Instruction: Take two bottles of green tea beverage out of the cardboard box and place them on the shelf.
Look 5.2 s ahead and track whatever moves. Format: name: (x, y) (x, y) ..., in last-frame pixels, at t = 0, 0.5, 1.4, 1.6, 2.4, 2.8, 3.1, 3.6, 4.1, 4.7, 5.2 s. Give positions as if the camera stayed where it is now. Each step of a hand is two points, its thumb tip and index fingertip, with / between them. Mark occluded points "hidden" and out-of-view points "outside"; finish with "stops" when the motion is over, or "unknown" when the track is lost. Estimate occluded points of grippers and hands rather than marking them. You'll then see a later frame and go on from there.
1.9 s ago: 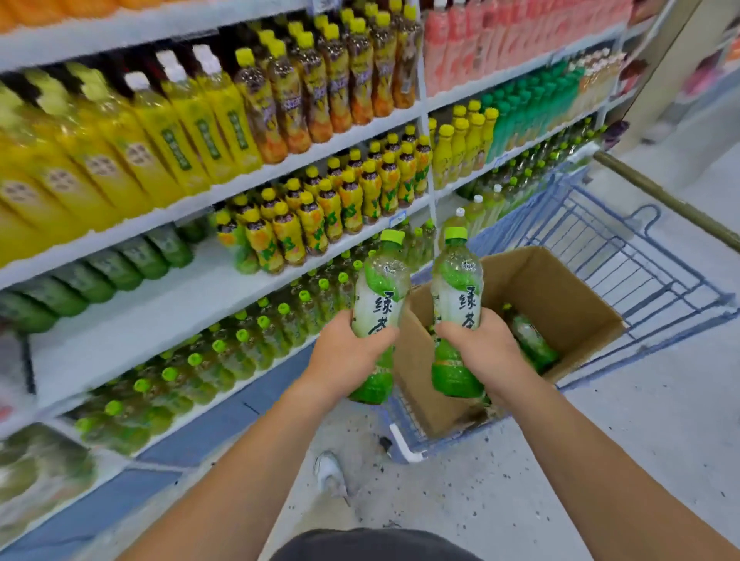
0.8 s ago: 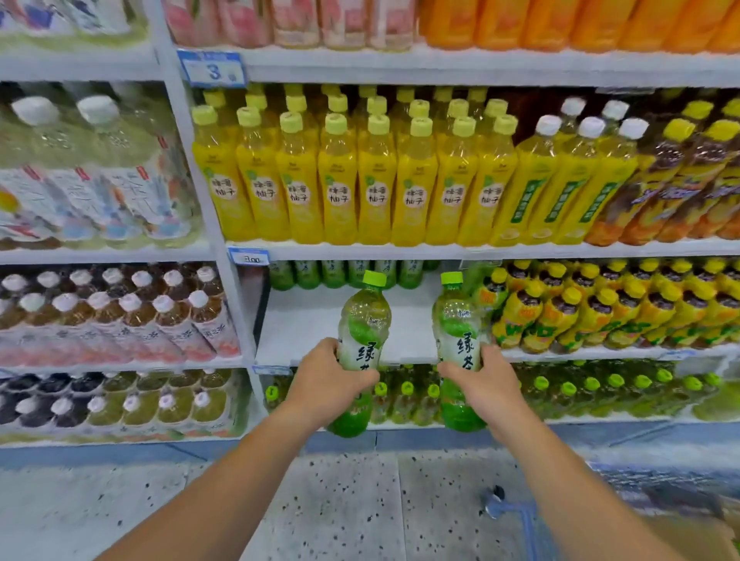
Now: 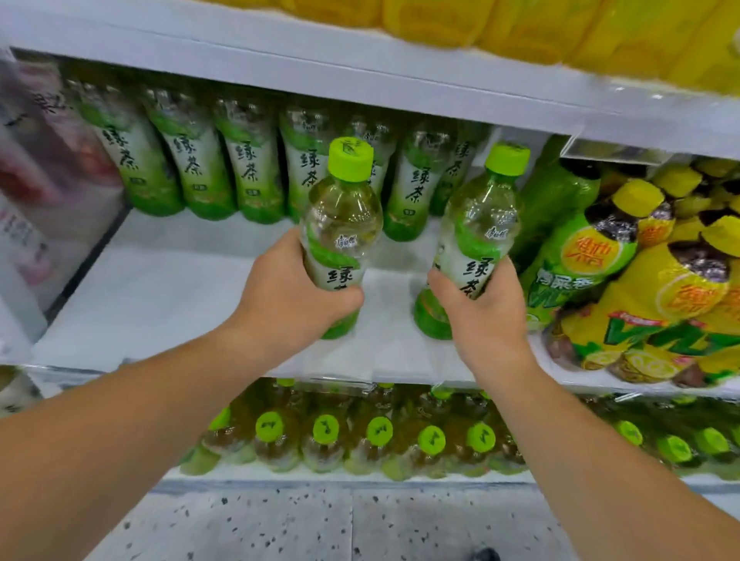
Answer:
green tea bottle: (339, 237) (340, 235) (349, 208) (349, 207) (289, 213) (164, 188) (114, 169) (102, 161) (98, 158) (94, 178) (94, 178)
green tea bottle: (472, 243) (478, 249) (474, 183) (474, 183) (455, 208) stops
left hand: (362, 291)/(337, 250) (360, 308)/(336, 274) (361, 293)/(338, 247) (361, 293)/(337, 245) (306, 294)/(289, 263) (205, 276)/(189, 242) (166, 250)/(140, 219) (142, 233)/(113, 191) (137, 236)/(114, 202) (41, 271)/(76, 287) unknown
right hand: (430, 274)/(457, 254) (419, 316)/(447, 283) (436, 231)/(462, 219) (434, 231)/(461, 219) (289, 276)/(297, 245) (187, 260)/(188, 230) (147, 234)/(150, 213) (128, 219)/(144, 210) (129, 213)/(150, 200) (195, 262)/(234, 270) unknown

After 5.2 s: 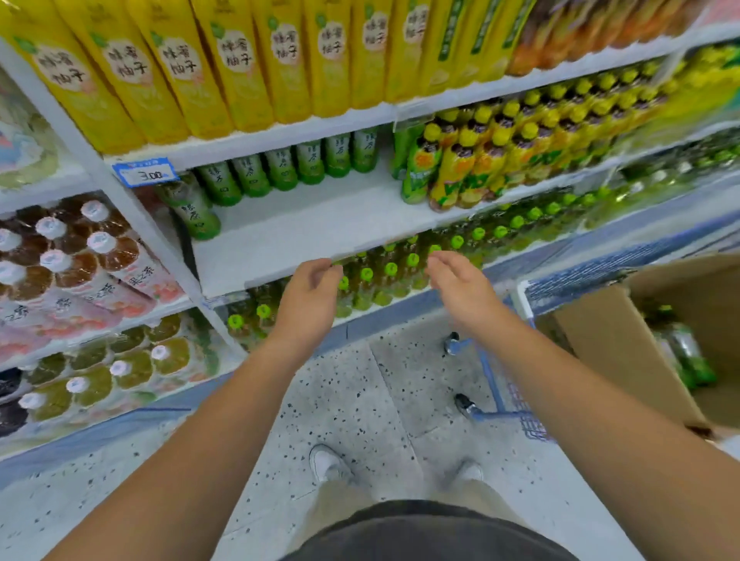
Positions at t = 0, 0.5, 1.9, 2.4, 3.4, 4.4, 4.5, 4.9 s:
green tea bottle: hidden hidden (628, 340) (613, 346) (668, 326) (729, 259) (721, 260) (588, 289)
green tea bottle: hidden hidden (670, 347) (657, 354) (710, 348) outside outside (681, 265)
left hand: (341, 262)/(338, 257) (630, 293)/(589, 275) (639, 329)/(624, 335) (629, 346)/(594, 320) (689, 333)/(655, 312) outside/(712, 230) outside/(712, 229) (621, 298)/(570, 257)
right hand: (435, 257)/(433, 252) (691, 320)/(668, 307) (685, 347)/(687, 354) (654, 356)/(661, 359) (698, 347)/(697, 352) outside outside (671, 271)/(695, 265)

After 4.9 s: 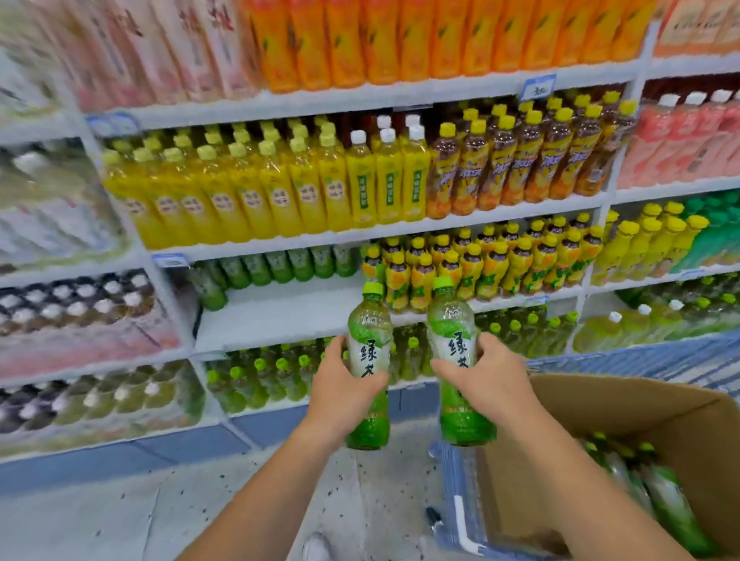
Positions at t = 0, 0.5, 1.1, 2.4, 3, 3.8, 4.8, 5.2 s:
green tea bottle: (369, 364) (168, 327) (190, 316) (228, 296) (225, 276) (228, 274) (229, 275) (226, 281)
green tea bottle: (457, 361) (253, 312) (237, 307) (261, 290) (257, 272) (251, 271) stops
left hand: (389, 375)/(364, 340) (195, 337)/(181, 321) (212, 326)/(197, 315) (247, 323)/(231, 306) (241, 303)/(230, 300) (239, 302)/(227, 299) (236, 302)/(227, 299) (236, 310)/(231, 310)
right hand: (434, 361)/(464, 362) (240, 319)/(259, 316) (234, 315)/(248, 311) (264, 321)/(265, 301) (259, 299)/(263, 284) (254, 297)/(260, 282) (258, 298)/(262, 283) (269, 304)/(278, 296)

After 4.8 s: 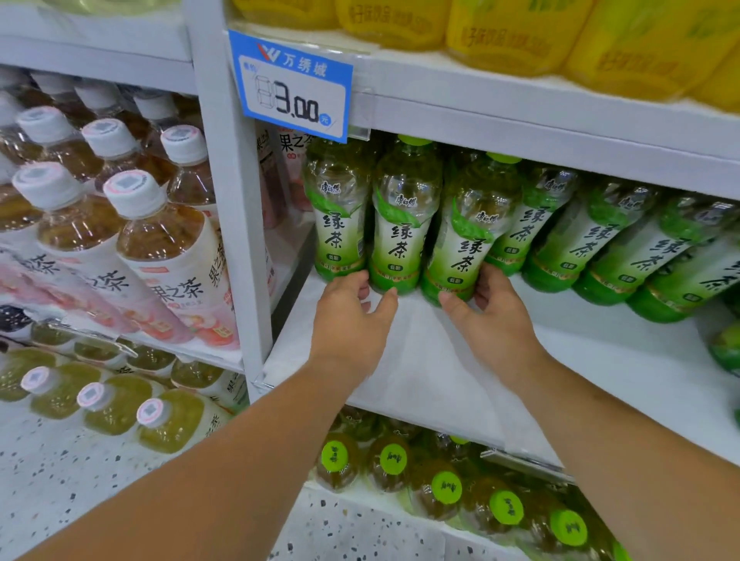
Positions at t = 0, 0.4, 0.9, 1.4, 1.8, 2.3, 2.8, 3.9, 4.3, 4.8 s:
green tea bottle: (402, 217) (399, 235) stops
green tea bottle: (472, 231) (465, 245) stops
left hand: (391, 287)/(368, 270) (409, 327)/(380, 308) outside/(425, 517) unknown
right hand: (440, 295)/(457, 264) (486, 336)/(497, 315) outside unknown

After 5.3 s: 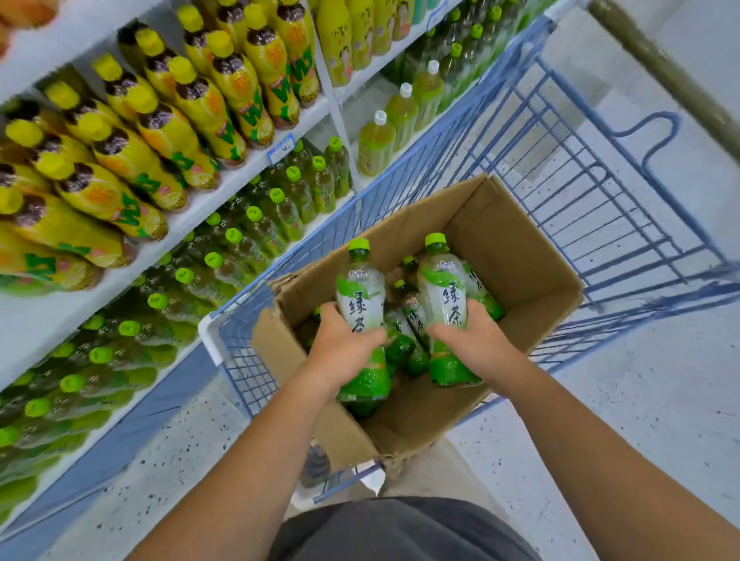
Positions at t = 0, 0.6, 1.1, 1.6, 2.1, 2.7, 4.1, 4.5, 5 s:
green tea bottle: (362, 320) (258, 383) outside hidden outside outside outside outside outside
green tea bottle: (446, 310) (417, 378) outside hidden outside outside outside outside outside
left hand: (387, 331)/(354, 312) (305, 389)/(247, 320) outside outside outside outside outside outside outside
right hand: (426, 327)/(441, 313) (394, 391)/(420, 358) outside outside outside outside outside outside outside

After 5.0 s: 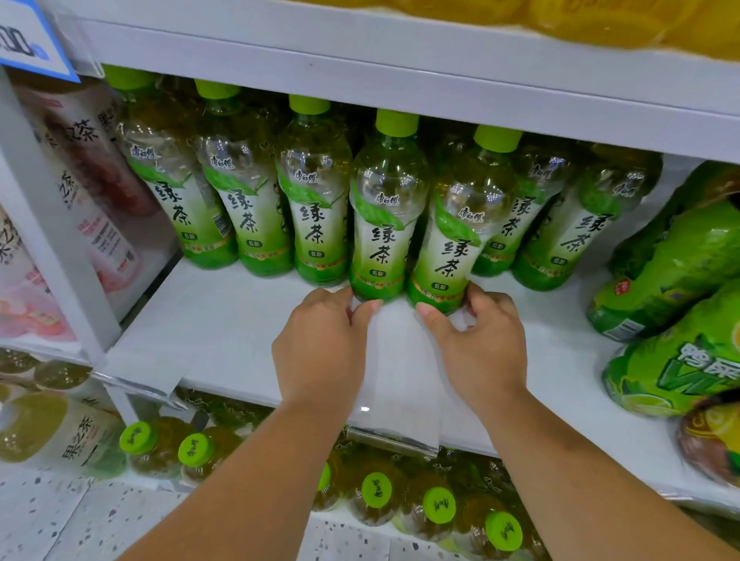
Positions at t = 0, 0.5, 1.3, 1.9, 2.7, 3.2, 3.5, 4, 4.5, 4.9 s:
green tea bottle: (465, 222) (461, 221) (455, 236) (455, 236) (455, 236) hidden hidden hidden hidden hidden
left hand: (371, 297)/(348, 323) (369, 296)/(347, 324) (365, 335)/(355, 308) unknown
right hand: (425, 302)/(454, 279) (423, 297)/(460, 273) (468, 346)/(476, 322) unknown

